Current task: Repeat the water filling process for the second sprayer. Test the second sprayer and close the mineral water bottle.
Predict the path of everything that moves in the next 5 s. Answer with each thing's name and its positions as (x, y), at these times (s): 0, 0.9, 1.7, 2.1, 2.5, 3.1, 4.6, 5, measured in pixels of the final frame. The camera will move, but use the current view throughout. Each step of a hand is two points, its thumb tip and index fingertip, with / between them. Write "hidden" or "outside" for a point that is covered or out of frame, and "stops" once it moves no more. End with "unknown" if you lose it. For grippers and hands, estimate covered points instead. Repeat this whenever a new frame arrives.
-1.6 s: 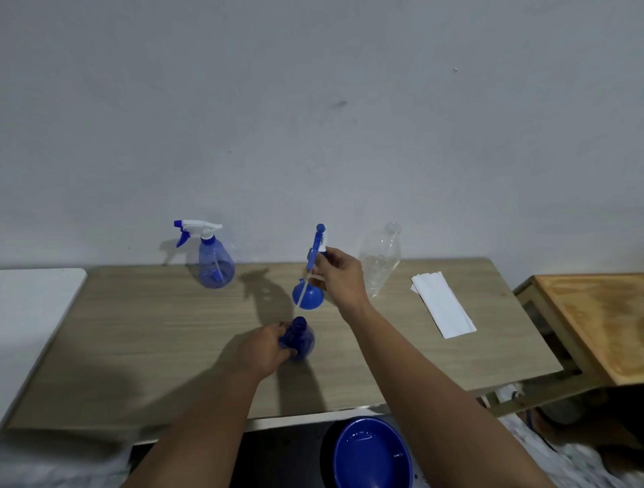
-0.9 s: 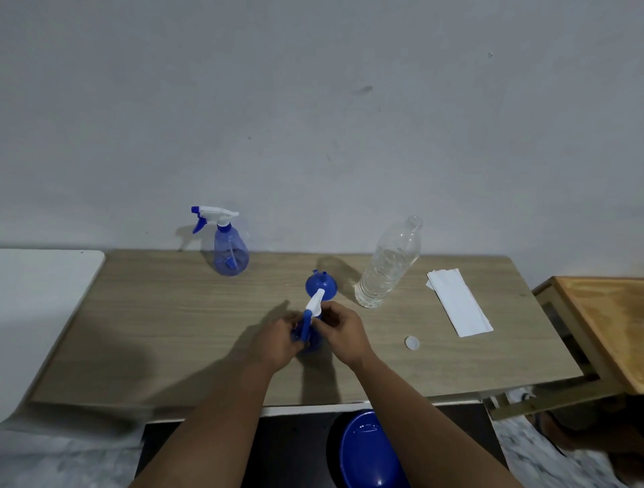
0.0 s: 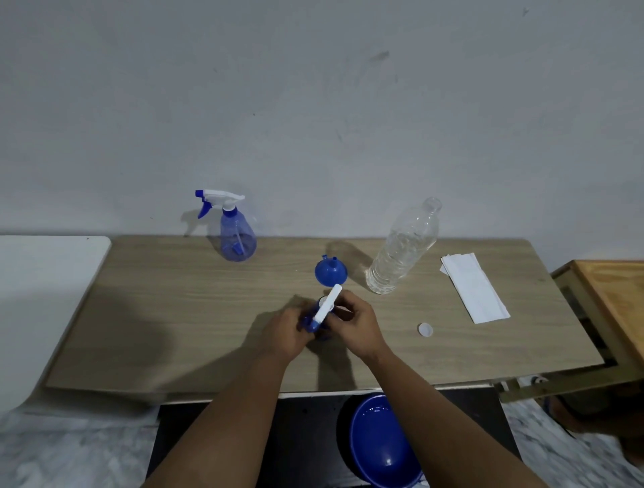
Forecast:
round blue spray bottle: (320, 327) (321, 327) (320, 327) (321, 326) (319, 327) (314, 296) (270, 377) (266, 386)
white and blue trigger spray head: (326, 306) (323, 299) (324, 299) (325, 298) (323, 299) (301, 247) (217, 324) (213, 331)
left hand: (316, 331)/(317, 311) (322, 334)/(314, 321) (322, 334)/(314, 330) (319, 334)/(313, 327) (309, 334)/(309, 329) (314, 318)/(308, 292) (149, 354)/(120, 329) (142, 351)/(113, 328)
right hand: (325, 316)/(325, 298) (324, 311)/(327, 297) (321, 318)/(326, 292) (323, 314)/(323, 298) (319, 313)/(319, 302) (292, 272)/(311, 260) (199, 352)/(225, 330) (195, 359)/(220, 335)

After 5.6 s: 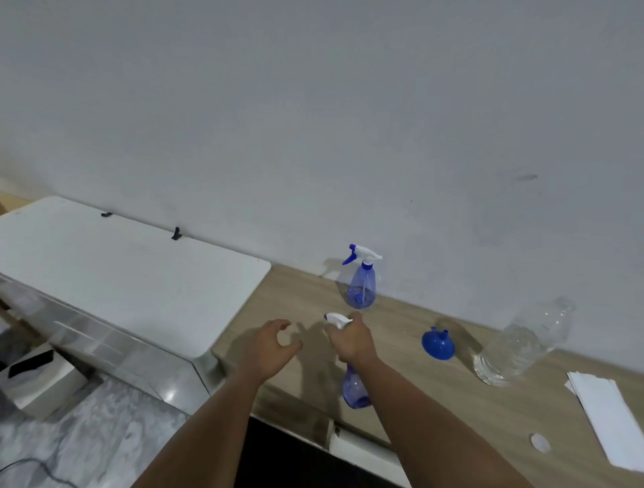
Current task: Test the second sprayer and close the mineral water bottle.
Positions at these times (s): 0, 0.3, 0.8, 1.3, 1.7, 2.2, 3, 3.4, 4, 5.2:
round blue spray bottle: (356, 388) (328, 312) (317, 259) (312, 277) stops
white and blue trigger spray head: (337, 320) (318, 254) (306, 216) (312, 245) (315, 252) stops
white bottle cap: (540, 443) (540, 443) (540, 443) (540, 443) (540, 443) (540, 443) (542, 435) (543, 432) (573, 296) (582, 309)
left hand: (303, 340)/(289, 322) (326, 317)/(315, 291) (321, 263)/(313, 247) (304, 274)/(306, 271) (304, 282)/(307, 275) (317, 298)/(313, 284) (532, 362)/(505, 308) (552, 359)/(524, 314) (550, 358)/(520, 315) (550, 360)/(521, 319)
right hand: (328, 326)/(339, 324) (309, 263)/(320, 271) (300, 231)/(311, 226) (309, 260)/(315, 260) (313, 273)/(318, 268) (332, 292)/(334, 287) (544, 431)/(545, 420) (541, 432)/(544, 431) (568, 302)/(569, 290) (556, 304)/(579, 312)

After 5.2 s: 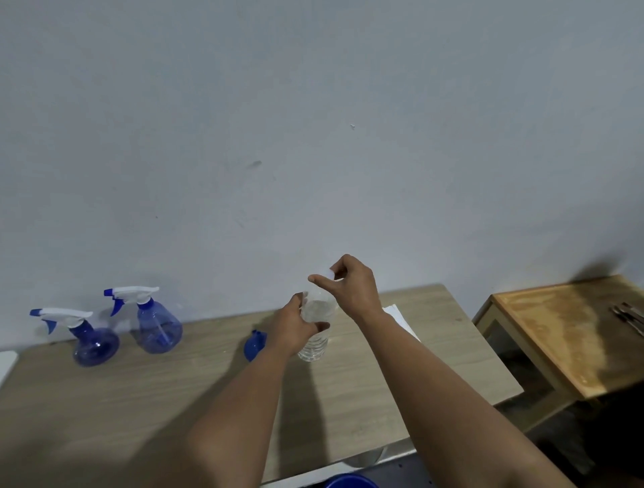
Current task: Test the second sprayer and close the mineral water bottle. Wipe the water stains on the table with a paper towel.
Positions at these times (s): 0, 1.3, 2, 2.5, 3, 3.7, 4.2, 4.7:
clear plastic water bottle: (317, 316) (317, 312) (301, 283) (299, 280) stops
white bottle cap: (330, 274) (322, 272) (303, 239) stops
blue funnel: (255, 345) (270, 339) (277, 319) (274, 319) (269, 319) stops
stack of white paper towels: (399, 320) (399, 320) (399, 320) (399, 320) (399, 320) (399, 320) (399, 320) (394, 332)
left hand: (330, 325)/(307, 295) (274, 353)/(259, 328) (281, 331)/(266, 303) (274, 327)/(264, 308) (263, 331)/(258, 307) (342, 360)/(337, 322) (402, 359)/(392, 332) (404, 356)/(392, 336)
right hand: (312, 277)/(333, 276) (296, 328)/(316, 305) (283, 298)/(299, 277) (283, 295)/(298, 271) (277, 306)/(322, 276) (383, 354)/(407, 338) (429, 347)/(438, 338) (418, 346)/(419, 338)

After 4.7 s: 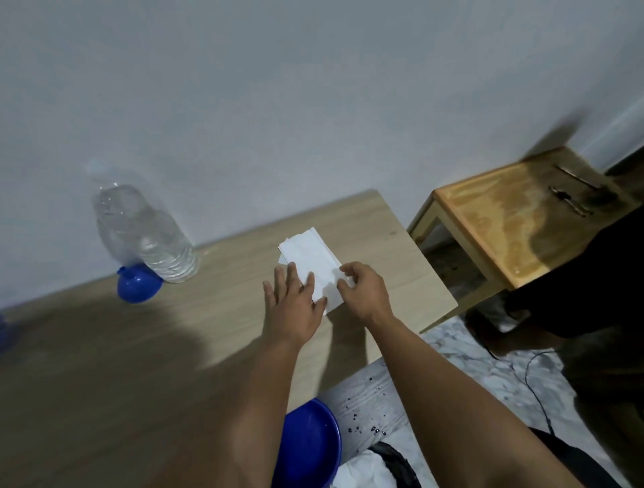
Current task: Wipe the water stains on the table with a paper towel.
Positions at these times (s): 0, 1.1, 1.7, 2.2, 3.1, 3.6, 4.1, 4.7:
stack of white paper towels: (313, 265) (307, 269) (302, 269) (303, 272) (307, 275) (307, 272) (298, 272) (267, 305)
left hand: (323, 296)/(309, 272) (308, 295)/(298, 272) (302, 280)/(295, 264) (297, 281)/(294, 271) (296, 291)/(296, 273) (297, 296)/(298, 279) (299, 285)/(291, 267) (291, 269)/(303, 226)
right hand: (340, 282)/(342, 270) (330, 286)/(328, 285) (326, 283)/(322, 279) (334, 281)/(335, 276) (347, 273)/(344, 282) (321, 236)/(321, 239) (329, 231)/(328, 241) (322, 247)/(320, 253)

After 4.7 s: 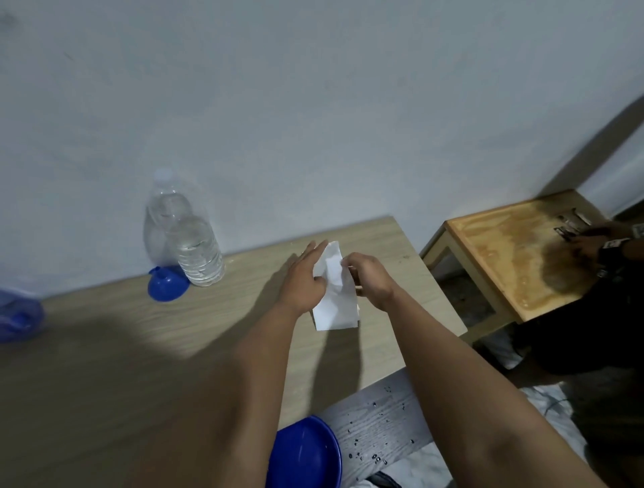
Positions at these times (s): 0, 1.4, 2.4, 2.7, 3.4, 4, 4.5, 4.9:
white paper towel sheet: (334, 286) (341, 279) outside outside outside outside outside (25, 369)
left hand: (314, 281)/(327, 243) (286, 262)/(285, 248) outside outside outside outside outside outside
right hand: (344, 263)/(341, 269) (393, 241)/(387, 244) outside/(29, 329) outside outside outside outside outside/(7, 356)

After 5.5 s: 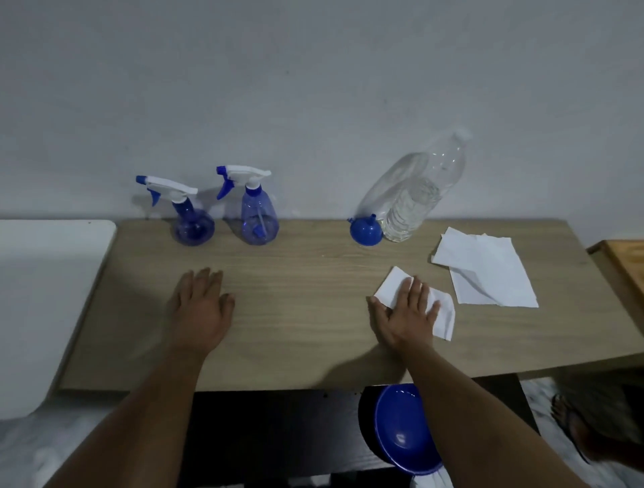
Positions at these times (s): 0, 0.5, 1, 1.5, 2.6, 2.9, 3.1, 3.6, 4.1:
white paper towel sheet: (416, 303) (300, 303) (179, 295) (165, 349) (446, 361) (499, 362) (489, 367) (633, 456) outside
left hand: (228, 295)/(216, 279) (151, 316)/(140, 298) (52, 332)/(43, 316) (91, 347)/(75, 329) (320, 334)/(299, 311) (349, 324)/(330, 301) (382, 308)/(367, 279) (629, 455)/(620, 393) outside
right hand: (374, 297)/(410, 281) (247, 303)/(295, 282) (123, 314)/(166, 280) (115, 410)/(139, 343) (403, 408)/(423, 342) (498, 382)/(484, 333) (512, 390)/(495, 365) (643, 430)/(631, 429) outside

